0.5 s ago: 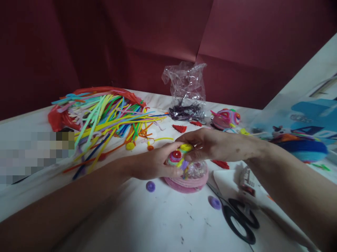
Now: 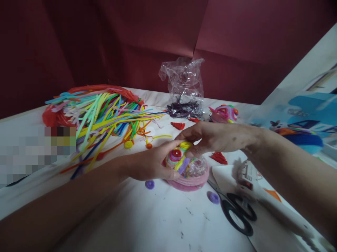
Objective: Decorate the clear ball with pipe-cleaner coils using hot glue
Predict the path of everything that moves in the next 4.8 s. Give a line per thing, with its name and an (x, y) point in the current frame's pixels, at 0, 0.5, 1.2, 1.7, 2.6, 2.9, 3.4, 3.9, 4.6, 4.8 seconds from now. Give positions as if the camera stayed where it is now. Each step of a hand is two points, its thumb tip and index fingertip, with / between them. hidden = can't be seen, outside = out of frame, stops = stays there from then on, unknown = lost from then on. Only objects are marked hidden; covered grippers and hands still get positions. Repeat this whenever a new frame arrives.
clear ball decorated with pipe cleaners: (186, 167) (187, 166) (188, 166) (186, 165) (187, 164) (189, 164) (190, 164) (191, 164) (194, 166) (194, 166)
purple pipe cleaner: (185, 163) (184, 163) (185, 157) (184, 153) (183, 152) (186, 151) (189, 148) (192, 150) (204, 151) (205, 151)
left hand: (181, 179)/(187, 144) (180, 177)/(187, 142) (178, 171)/(195, 153) (174, 169)/(191, 147) (174, 167)/(188, 151) (175, 166)/(188, 150) (173, 162)/(186, 154) (174, 165)/(188, 159) (176, 166)/(191, 161) (175, 167)/(191, 161)
right hand: (187, 158)/(174, 153) (185, 159)/(177, 151) (199, 153)/(185, 144) (196, 150)/(201, 151) (191, 145)/(194, 147) (194, 145)/(196, 147) (195, 144)/(201, 147) (199, 146)/(201, 149) (200, 150)/(204, 153) (200, 149)/(201, 153)

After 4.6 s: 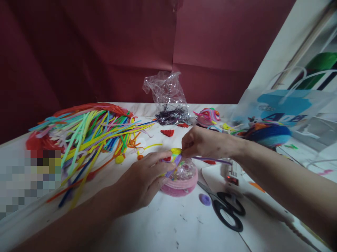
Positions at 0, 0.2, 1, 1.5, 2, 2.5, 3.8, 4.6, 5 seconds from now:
clear ball decorated with pipe cleaners: (179, 173) (179, 173) (174, 177) (175, 175) (176, 178) (176, 178) (174, 179) (171, 181) (171, 180)
purple pipe cleaner: (187, 157) (189, 157) (188, 162) (188, 160) (182, 162) (183, 161) (184, 163) (184, 172) (185, 169)
left hand: (163, 176)/(175, 169) (162, 177)/(175, 169) (166, 160)/(177, 159) (167, 161)/(178, 160) (165, 168)/(177, 167) (163, 170)/(174, 170) (160, 171)/(173, 171) (164, 168)/(169, 172) (164, 169)/(171, 168)
right hand: (185, 156)/(187, 159) (185, 156)/(186, 159) (182, 161)/(185, 162) (181, 160)/(186, 160) (190, 162)/(190, 165) (189, 162)/(191, 166) (188, 167)/(193, 170) (191, 182)/(199, 185) (192, 179)/(202, 182)

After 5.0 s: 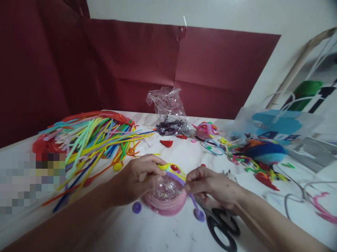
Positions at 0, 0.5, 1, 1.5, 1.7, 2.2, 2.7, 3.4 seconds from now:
left hand: (161, 179)/(167, 179) (164, 183)/(170, 181) (163, 181)/(170, 176) (164, 183)/(170, 178) (165, 184)/(170, 179) (166, 185)/(172, 180) (163, 182)/(169, 177) (162, 181)/(169, 177)
right hand: (186, 191)/(196, 196) (185, 200)/(198, 200) (185, 189)/(194, 193) (187, 191)/(191, 195) (187, 191)/(191, 195) (188, 192)/(192, 196) (186, 188)/(194, 194) unknown

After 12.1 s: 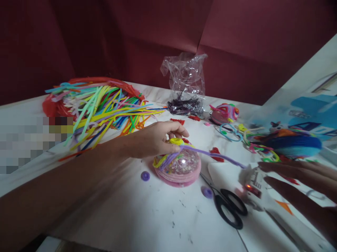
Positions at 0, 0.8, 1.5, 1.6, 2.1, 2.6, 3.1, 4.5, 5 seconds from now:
clear ball decorated with pipe cleaners: (178, 163) (176, 164) (177, 163) (176, 163) (177, 163) (178, 163) (178, 163) (188, 171) (187, 173)
purple pipe cleaner: (199, 150) (188, 149) (185, 147) (185, 147) (185, 147) (188, 148) (190, 148) (200, 162) (202, 166)
white hot glue gun: (254, 186) hidden hidden hidden hidden hidden hidden (279, 173) (279, 173)
left hand: (179, 147)/(188, 139) (177, 148)/(185, 143) (177, 147)/(184, 149) (177, 146)/(184, 150) (179, 147)/(185, 148) (178, 146)/(193, 145) (181, 146)/(191, 147) (186, 162)/(197, 163) (191, 160)/(196, 163)
right hand: (276, 184)/(265, 172) (209, 161)/(193, 152) (211, 158)/(190, 152) (213, 158)/(190, 152) (213, 155)/(190, 153) (213, 156)/(190, 156) (214, 154)/(192, 153) (206, 166)/(213, 174) (213, 171)/(221, 178)

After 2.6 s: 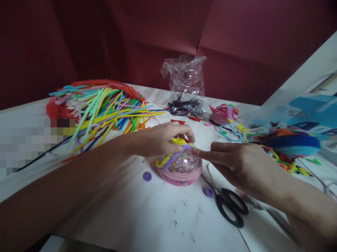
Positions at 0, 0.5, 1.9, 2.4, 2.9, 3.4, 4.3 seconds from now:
clear ball decorated with pipe cleaners: (179, 163) (180, 163) (189, 170) (189, 172) (190, 172) (188, 171) (182, 171)
purple pipe cleaner: (189, 148) (191, 148) (201, 162) (203, 165) (205, 164) (204, 165) (196, 162)
left hand: (179, 146)/(194, 146) (182, 147)/(192, 148) (187, 162)/(198, 163) (192, 159)/(197, 163) (192, 158)/(196, 161) (197, 160)/(195, 160) (193, 161)/(188, 151)
right hand: (213, 156)/(191, 156) (214, 154)/(193, 153) (206, 166)/(213, 173) (214, 170)/(222, 177) (214, 168)/(223, 176) (211, 171)/(220, 179) (200, 167)/(211, 172)

